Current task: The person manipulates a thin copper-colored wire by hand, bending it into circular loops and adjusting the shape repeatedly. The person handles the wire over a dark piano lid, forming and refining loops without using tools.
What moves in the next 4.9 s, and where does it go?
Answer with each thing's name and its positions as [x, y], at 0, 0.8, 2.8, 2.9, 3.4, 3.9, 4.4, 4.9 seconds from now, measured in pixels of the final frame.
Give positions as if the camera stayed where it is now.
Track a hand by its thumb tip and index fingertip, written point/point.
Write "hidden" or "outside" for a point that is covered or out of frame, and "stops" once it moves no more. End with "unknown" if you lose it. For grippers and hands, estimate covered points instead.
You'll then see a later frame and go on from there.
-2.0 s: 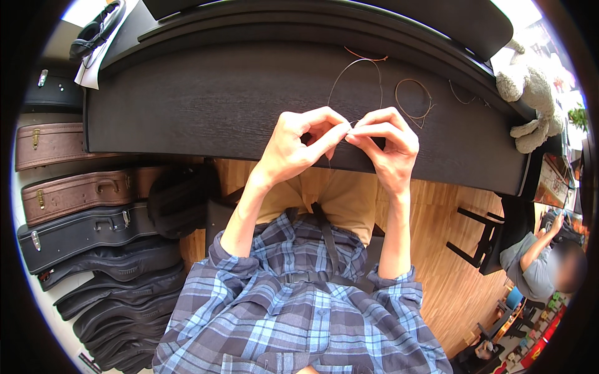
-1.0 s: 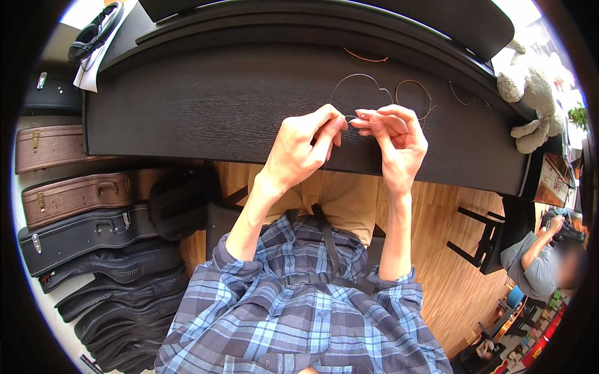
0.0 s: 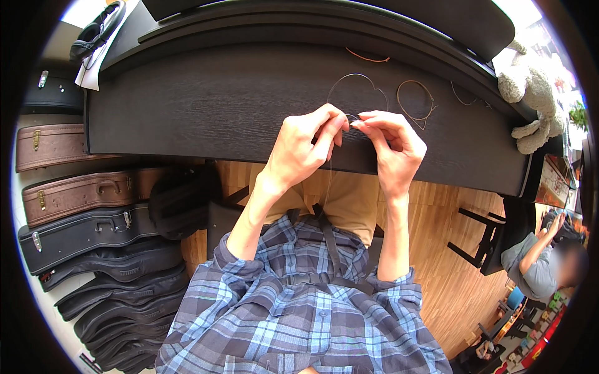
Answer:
thin silvery wire: [356, 99] [347, 100] [356, 117] [355, 119] [345, 112] [342, 111] [346, 117] [358, 116]
right hand: [363, 124]/[366, 116] [391, 115]/[395, 113] [387, 113]/[394, 97] [386, 114]/[393, 100] [373, 118]/[374, 105] [359, 122]/[362, 109] [361, 123]/[362, 113] [382, 116]/[387, 123]

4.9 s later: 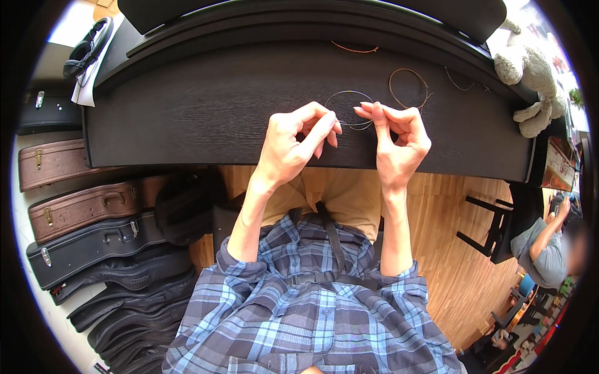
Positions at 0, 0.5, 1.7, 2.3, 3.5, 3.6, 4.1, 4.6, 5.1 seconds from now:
thin silvery wire: [350, 110] [348, 111] [347, 103] [351, 103] [338, 108] [337, 109] [354, 107] [349, 107] [356, 111]
left hand: [331, 118]/[336, 128] [330, 117]/[336, 130] [328, 114]/[333, 128] [329, 115]/[332, 119] [323, 110]/[324, 115] [323, 109]/[323, 114] [331, 115]/[326, 114] [300, 102]/[302, 89] [324, 124]/[330, 98]
right hand: [375, 108]/[380, 115] [375, 109]/[380, 112] [380, 113]/[393, 113] [398, 110]/[404, 109] [357, 113]/[360, 104] [354, 115]/[359, 107] [370, 108]/[377, 104] stops

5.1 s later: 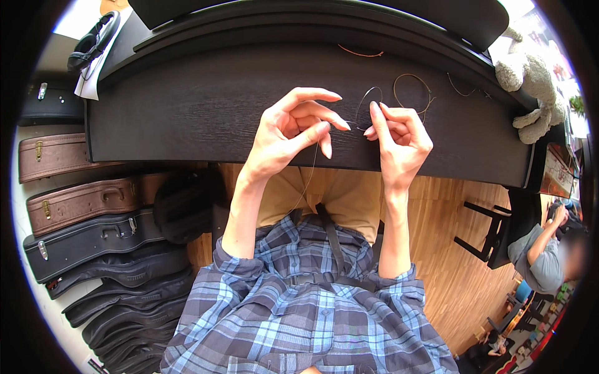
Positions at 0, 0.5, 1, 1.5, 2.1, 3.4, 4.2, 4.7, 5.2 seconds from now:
thin silvery wire: [359, 114] [352, 115] [345, 112] [334, 111] [340, 105] [356, 109] [365, 164] [369, 163] [366, 154]
left hand: [329, 126]/[335, 100] [313, 144]/[316, 133] [233, 109]/[250, 108] [174, 103]/[183, 82] [295, 110]/[278, 83] [344, 117]/[346, 112] [360, 153]/[366, 148] [360, 164]/[370, 148] [363, 157]/[369, 145]
right hand: [373, 110]/[379, 111] [375, 110]/[379, 109] [374, 111]/[377, 113] [371, 112]/[375, 115] [371, 112]/[376, 115] [378, 106]/[384, 103] [348, 120]/[354, 97] [360, 122]/[363, 90] [362, 113]/[373, 77]

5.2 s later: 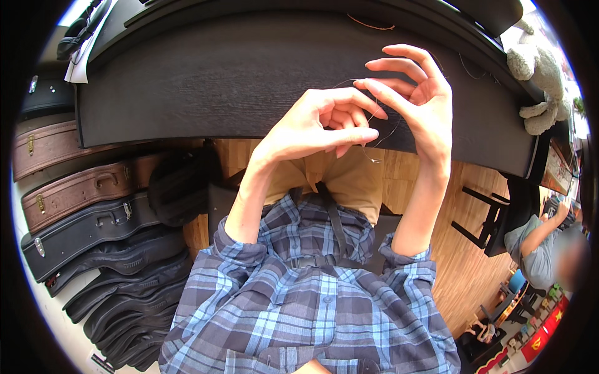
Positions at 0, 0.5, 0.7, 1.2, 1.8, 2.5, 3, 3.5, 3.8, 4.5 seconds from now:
thin silvery wire: [377, 129] [371, 142] [319, 128] [357, 113] [361, 84] [355, 83] [353, 89] stops
left hand: [374, 132]/[380, 120] [366, 140]/[358, 140] [363, 149]/[356, 145] [354, 126]/[347, 131] [342, 88]/[339, 93] [336, 82]/[333, 89] [324, 73]/[324, 78] [321, 71]/[320, 74] [320, 71]/[318, 76] unknown
right hand: [375, 85]/[386, 50] [355, 101]/[359, 54] [330, 119]/[318, 85] [361, 57]/[345, 33] [503, 94]/[455, 80] [562, 161]/[539, 153] [425, 139]/[422, 136] [440, 142]/[436, 138] [441, 139]/[437, 136] [410, 144]/[411, 133]

